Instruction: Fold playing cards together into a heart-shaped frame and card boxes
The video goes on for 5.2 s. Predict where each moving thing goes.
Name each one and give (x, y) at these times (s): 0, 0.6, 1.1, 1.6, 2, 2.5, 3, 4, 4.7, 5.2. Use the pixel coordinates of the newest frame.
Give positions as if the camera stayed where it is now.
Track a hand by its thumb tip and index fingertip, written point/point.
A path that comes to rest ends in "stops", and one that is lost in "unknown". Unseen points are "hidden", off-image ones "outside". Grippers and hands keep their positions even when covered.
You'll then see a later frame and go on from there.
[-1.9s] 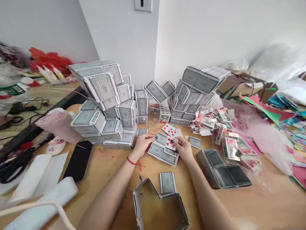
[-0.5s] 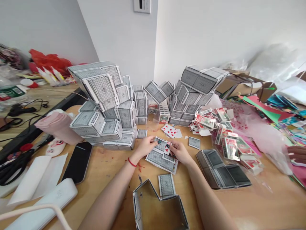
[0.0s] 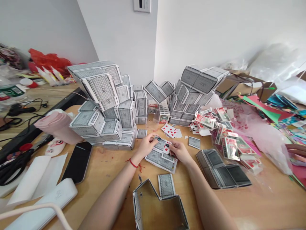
T-shaped folded card panel: (161, 158) (161, 160) (160, 160) (159, 161) (158, 161) (158, 160) (159, 153) (162, 141) (152, 125) (152, 124)
red hearts playing card: (164, 146) (162, 145) (160, 143) (158, 141) (157, 143) (156, 140) hidden hidden hidden hidden
red hearts playing card: (169, 130) (169, 130) (169, 130) (169, 130) (169, 130) (169, 130) (169, 130) (172, 130) (175, 135) (165, 141)
left hand: (159, 141)/(160, 138) (159, 139)/(159, 139) (157, 139)/(157, 140) (162, 143)/(160, 143) (164, 149)/(160, 146) (162, 143)/(159, 144) (155, 138)/(156, 136) (154, 139)/(153, 133) (153, 135)/(152, 132) (154, 135)/(153, 132)
right hand: (166, 145)/(164, 145) (164, 148)/(162, 148) (160, 147)/(164, 151) (159, 150)/(162, 151) (158, 153)/(161, 154) (157, 151)/(161, 153) (173, 138)/(178, 130) (174, 137)/(179, 130) (178, 138)/(179, 140) (169, 142)/(169, 141)

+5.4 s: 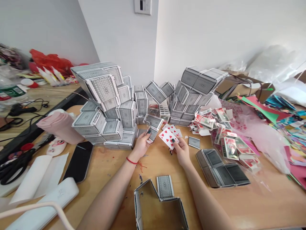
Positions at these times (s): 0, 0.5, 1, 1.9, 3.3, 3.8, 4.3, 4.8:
T-shaped folded card panel: (153, 125) (155, 126) (155, 126) (155, 127) (162, 131) (161, 129) (163, 129) (166, 131)
red hearts playing card: (169, 138) (165, 140) (165, 140) (164, 144) (164, 147) (164, 146) stops
left hand: (152, 134)/(152, 132) (151, 133)/(151, 133) (151, 134)/(151, 135) (152, 134)/(153, 130) (158, 142)/(160, 134) (158, 140)/(158, 133) (160, 143)/(159, 133) (161, 144)/(162, 135)
right hand: (172, 140)/(172, 137) (169, 145)/(170, 136) (169, 145)/(170, 136) (168, 146)/(167, 139) (167, 145)/(165, 145) (166, 144)/(166, 147) stops

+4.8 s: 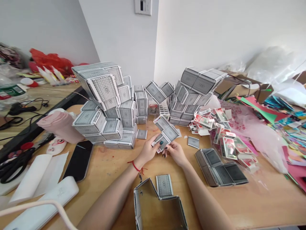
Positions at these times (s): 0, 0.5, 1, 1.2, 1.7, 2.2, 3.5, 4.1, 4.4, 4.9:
T-shaped folded card panel: (165, 131) (165, 131) (168, 132) (169, 132) (168, 132) (168, 131) (163, 136) (156, 133) (151, 132) (159, 136)
folded square card: (164, 185) (164, 185) (164, 185) (164, 185) (164, 185) (164, 185) (164, 185) (163, 184) (161, 144) hidden
heart-shaped card frame: (160, 208) (160, 208) (160, 208) (160, 208) (160, 208) (160, 208) (160, 208) (160, 208) (160, 208) (157, 199)
left hand: (160, 143)/(161, 134) (164, 148)/(161, 134) (163, 148)/(163, 136) (163, 148)/(163, 136) (162, 146)/(163, 135) (157, 138)/(156, 131) (162, 145)/(164, 138) (154, 137)/(156, 131) (144, 132)/(148, 129) (152, 138)/(155, 129)
right hand: (165, 146)/(164, 148) (165, 144)/(165, 146) (166, 144)/(166, 142) (166, 143)/(167, 143) (165, 142)/(167, 144) (172, 140)/(175, 137) (164, 145)/(162, 148) (165, 189)/(163, 178) (169, 145)/(170, 144) (170, 175)/(167, 181)

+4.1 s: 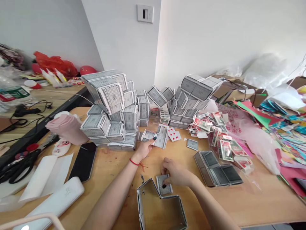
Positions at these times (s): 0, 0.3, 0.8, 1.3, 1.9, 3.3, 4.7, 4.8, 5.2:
T-shaped folded card panel: (157, 136) (153, 134) (160, 138) (166, 154) (169, 156) (196, 170) (198, 142) (196, 141) (181, 136)
folded square card: (164, 185) (162, 146) hidden hidden hidden hidden hidden hidden hidden
heart-shaped card frame: (161, 208) (161, 208) (159, 198) (159, 143) (159, 143) (159, 143) (159, 143) (159, 143) hidden
folded card box section: (217, 169) (217, 169) (217, 169) (217, 169) (214, 167) (181, 174) (183, 129) (181, 127) (169, 125)
left hand: (155, 140)/(157, 134) (146, 135)/(150, 131) (154, 141)/(157, 132) (158, 160)/(165, 148) (168, 162)/(168, 153) (184, 195)/(186, 159) (175, 137)/(168, 115) (172, 132)/(168, 114) (163, 124)/(157, 104)
right hand: (166, 189)/(164, 178) (169, 147)/(171, 146) (171, 176)/(168, 181) (191, 151)/(192, 146) (202, 172)/(202, 173) (227, 164)/(198, 146) (199, 126)/(188, 126) (198, 124)/(187, 124) (185, 115)/(174, 114)

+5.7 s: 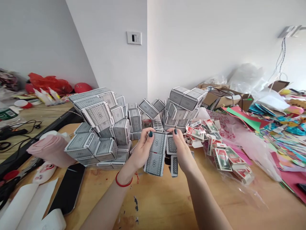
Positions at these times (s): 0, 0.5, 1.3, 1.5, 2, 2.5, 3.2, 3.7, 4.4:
folded card box section: (156, 153) (155, 153) (156, 153) (156, 153) (157, 153) (151, 150) (147, 150) stops
left hand: (152, 134)/(155, 133) (151, 133)/(155, 134) (151, 133)/(155, 133) (151, 133)/(154, 133) (151, 133)/(155, 135) (146, 131)/(150, 132) (144, 129)/(148, 131) (144, 130)/(147, 131) (148, 133)/(150, 133)

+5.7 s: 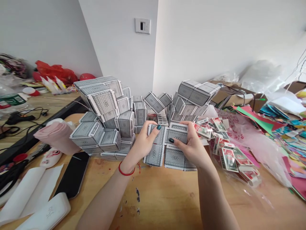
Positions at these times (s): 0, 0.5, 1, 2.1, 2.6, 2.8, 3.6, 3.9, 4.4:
T-shaped folded card panel: (178, 148) (164, 119) (171, 122) (180, 126) (184, 128) (185, 128) (202, 128) (185, 126) (186, 127)
folded card box section: (155, 146) (144, 131) (148, 132) (156, 137) (159, 136) (160, 136) (157, 138) (157, 138) (154, 137)
left hand: (158, 128)/(158, 127) (132, 117)/(132, 116) (136, 119)/(135, 118) (145, 123)/(145, 121) (149, 125)/(149, 123) (149, 124)/(149, 122) unknown
right hand: (174, 139)/(178, 127) (168, 142)/(167, 144) (164, 135)/(165, 129) (169, 132)/(172, 122) (173, 130)/(179, 121) (175, 130)/(180, 120) (186, 129)/(197, 118) (178, 128)/(180, 119) (174, 131)/(179, 120)

